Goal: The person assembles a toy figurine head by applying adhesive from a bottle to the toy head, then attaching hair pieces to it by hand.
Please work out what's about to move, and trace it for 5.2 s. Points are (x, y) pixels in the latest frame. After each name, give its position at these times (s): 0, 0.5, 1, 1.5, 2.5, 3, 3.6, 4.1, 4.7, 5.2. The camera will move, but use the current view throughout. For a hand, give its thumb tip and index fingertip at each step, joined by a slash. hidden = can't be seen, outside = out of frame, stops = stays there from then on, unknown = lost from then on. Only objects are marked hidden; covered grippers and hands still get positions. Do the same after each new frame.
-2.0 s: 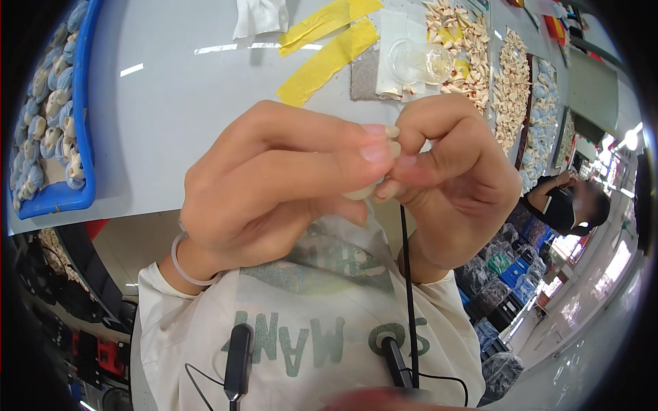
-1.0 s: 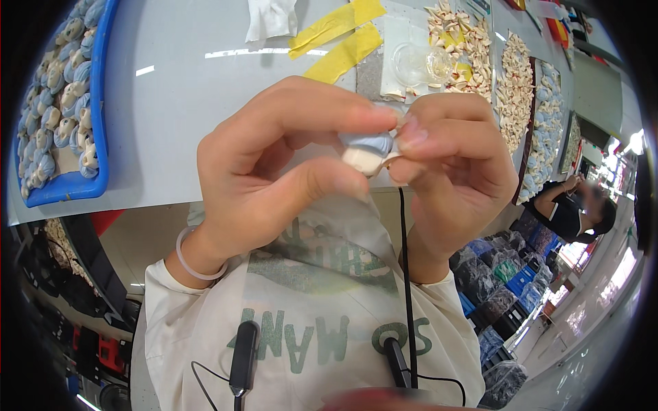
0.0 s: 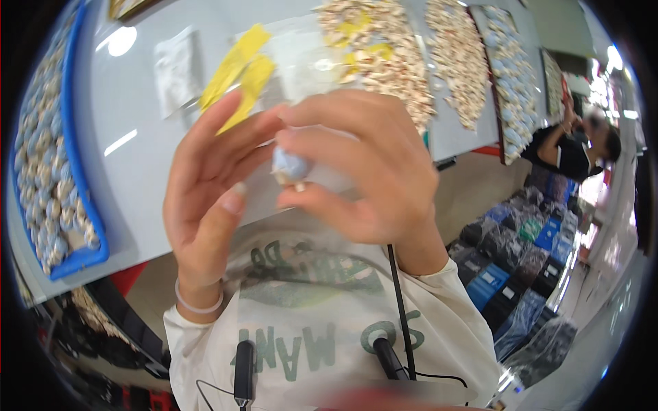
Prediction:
blue-haired figurine head: (291, 164) (504, 105) (521, 111) hidden hidden hidden hidden hidden hidden hidden
blue-haired figurine head: hidden hidden hidden hidden (65, 213) (199, 238) (267, 160) (255, 158) (279, 168) (280, 176)
small pointed cream ear piece: hidden hidden hidden hidden hidden (479, 131) (437, 120) (345, 72) (326, 66) (324, 179)
left hand: (239, 195)/(242, 102) (234, 193)/(233, 134) (55, 238)/(48, 228) (72, 220)/(55, 209) (71, 215)/(61, 203) (170, 246)/(183, 208) (265, 184)/(261, 133) (248, 184)/(259, 126) (279, 200)/(279, 142) (306, 223)/(275, 145)
right hand: (294, 185)/(293, 142) (499, 108)/(502, 94) (512, 105)/(520, 91) (468, 75)/(467, 65) (496, 80)/(497, 73) (472, 129)/(480, 122) (429, 123)/(441, 112) (359, 71)/(360, 53) (346, 57)/(339, 42) (315, 188)/(343, 155)

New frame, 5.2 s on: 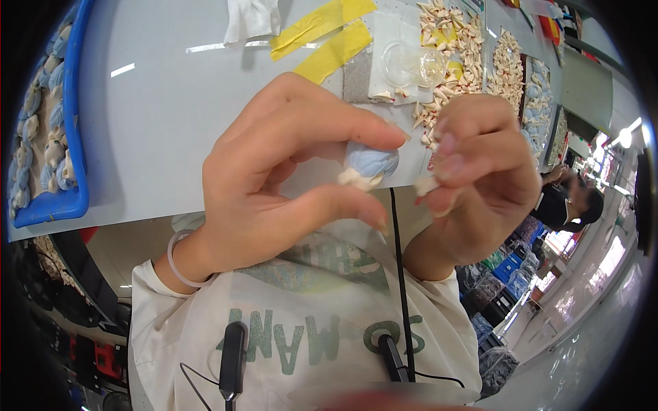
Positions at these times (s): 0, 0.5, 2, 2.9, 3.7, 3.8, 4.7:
blue-haired figurine head: (370, 164) (368, 184) (358, 161) (373, 162) (369, 145) (370, 142) (364, 149)
small pointed cream ear piece: (426, 185) (381, 181) (359, 164) (366, 156) (349, 135) (350, 131) hidden
small pointed cream ear piece: hidden hidden (495, 93) (433, 57) (425, 67) (421, 61) (388, 157)
left hand: (383, 222)/(377, 129) (366, 202)/(379, 151) (370, 197)/(372, 134) (371, 202)/(380, 137) (376, 195)/(380, 117) (373, 193)/(376, 109) (371, 210)/(346, 113)
right hand: (420, 193)/(446, 168) (379, 173)/(409, 180) (500, 98)/(508, 99) (476, 72)/(459, 57) (456, 80)/(451, 67) (451, 79)/(440, 64) (381, 159)/(407, 147)

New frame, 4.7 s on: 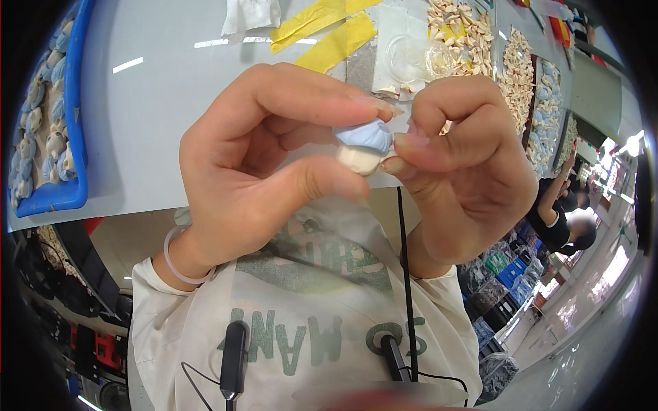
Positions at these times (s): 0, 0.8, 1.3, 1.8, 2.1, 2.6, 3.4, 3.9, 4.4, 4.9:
blue-haired figurine head: (363, 146) (369, 145) (368, 131) (357, 139) (477, 134) (529, 176) (528, 180) hidden hidden hidden
left hand: (369, 211)/(345, 107) (369, 203)/(355, 107) (348, 161)/(347, 57) (334, 155)/(338, 66) (342, 156)/(335, 44) (343, 158)/(360, 107) (319, 165)/(337, 121) (56, 234)/(42, 148) unknown
right hand: (382, 157)/(410, 145) (388, 166)/(420, 139) (331, 167)/(378, 100) (356, 171)/(391, 132) (455, 151)/(487, 123) (527, 168)/(531, 158) (523, 176)/(533, 168) (518, 182)/(528, 174) (528, 180)/(540, 174) (511, 105)/(516, 93)

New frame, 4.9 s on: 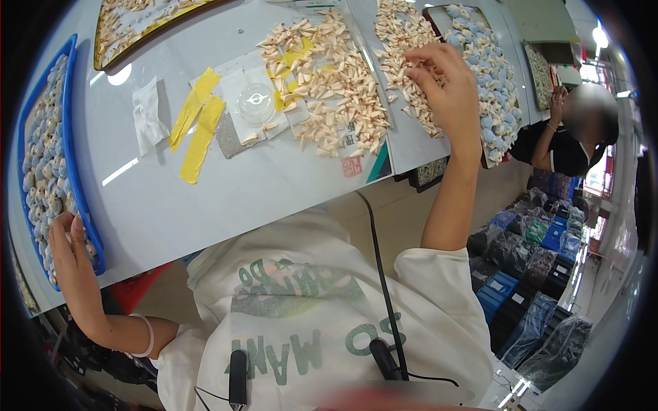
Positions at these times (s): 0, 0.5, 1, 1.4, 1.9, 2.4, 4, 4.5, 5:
blue-haired figurine head: hidden (71, 226) (68, 251) (166, 222) (184, 190) (192, 200) (204, 195) (219, 199) (233, 199)
small pointed cream ear piece: hidden hidden hidden hidden (346, 140) (225, 206) (294, 78) (284, 92) (272, 108)
left hand: (73, 220)/(70, 216) (75, 227)/(73, 208) (76, 252)/(59, 233) (180, 259)/(172, 204) (167, 211)/(201, 158) (171, 228)/(201, 171) (193, 227)/(216, 177) (212, 211)/(225, 179) (229, 215)/(238, 178)
right hand: (418, 72)/(416, 57) (443, 61)/(444, 58) (469, 94)/(469, 92) (425, 116)/(438, 110) (342, 140)/(360, 131) (223, 226)/(223, 193) (298, 67)/(309, 51) (285, 81)/(288, 69) (272, 96)/(275, 82)

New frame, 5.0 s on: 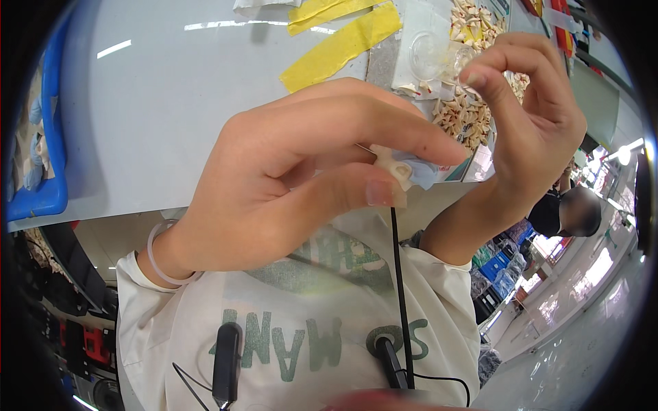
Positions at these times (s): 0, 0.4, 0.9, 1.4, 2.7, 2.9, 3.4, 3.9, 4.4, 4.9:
blue-haired figurine head: (409, 173) (407, 167) (403, 164) (404, 156) (399, 201) (401, 180) (390, 161) (383, 169) stops
small pointed cream ear piece: (458, 79) (461, 74) (468, 59) (468, 70) (427, 172) (415, 195) (387, 165) (382, 166) (381, 168) (382, 172)
left hand: (407, 198)/(415, 144) (405, 218)/(421, 136) (394, 241)/(419, 149) (403, 236)/(421, 131) (364, 211)/(390, 177) (389, 213)/(408, 157) (403, 264)/(391, 106) (396, 266)/(387, 115) (399, 251)/(389, 124) (397, 256)/(389, 125)
right hand: (469, 71)/(484, 64) (474, 63)/(488, 63) (483, 52)/(498, 57) (485, 60)/(498, 63) (386, 243)/(434, 202) (476, 180)/(489, 162) (493, 105)/(499, 88) (500, 107)/(506, 96) (499, 121)/(506, 103) (521, 106)/(525, 101)

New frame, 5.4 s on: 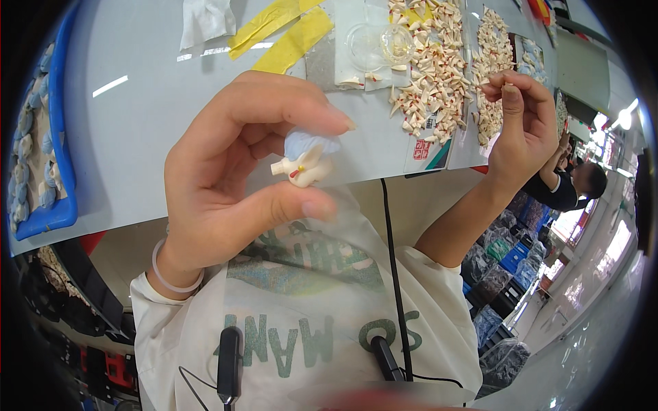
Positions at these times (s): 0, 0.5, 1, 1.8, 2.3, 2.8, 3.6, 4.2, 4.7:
blue-haired figurine head: (309, 157) (308, 148) (306, 139) (324, 165) (332, 159) (305, 144) (302, 156) (335, 169) (527, 116)
small pointed cream ear piece: (309, 156) (297, 143) (284, 130) (303, 154) (305, 149) (276, 133) hidden hidden hidden
small pointed cream ear piece: hidden hidden (502, 83) (413, 44) (415, 62) (436, 93) (338, 157) (355, 183) hidden
right hand: (512, 85)/(507, 75) (502, 83)/(505, 72) (503, 82)/(517, 72) (427, 38)/(435, 25) (427, 50)/(436, 35) (429, 89)/(453, 72) (324, 192)/(356, 147) (321, 210)/(349, 125) (522, 118)/(529, 104)

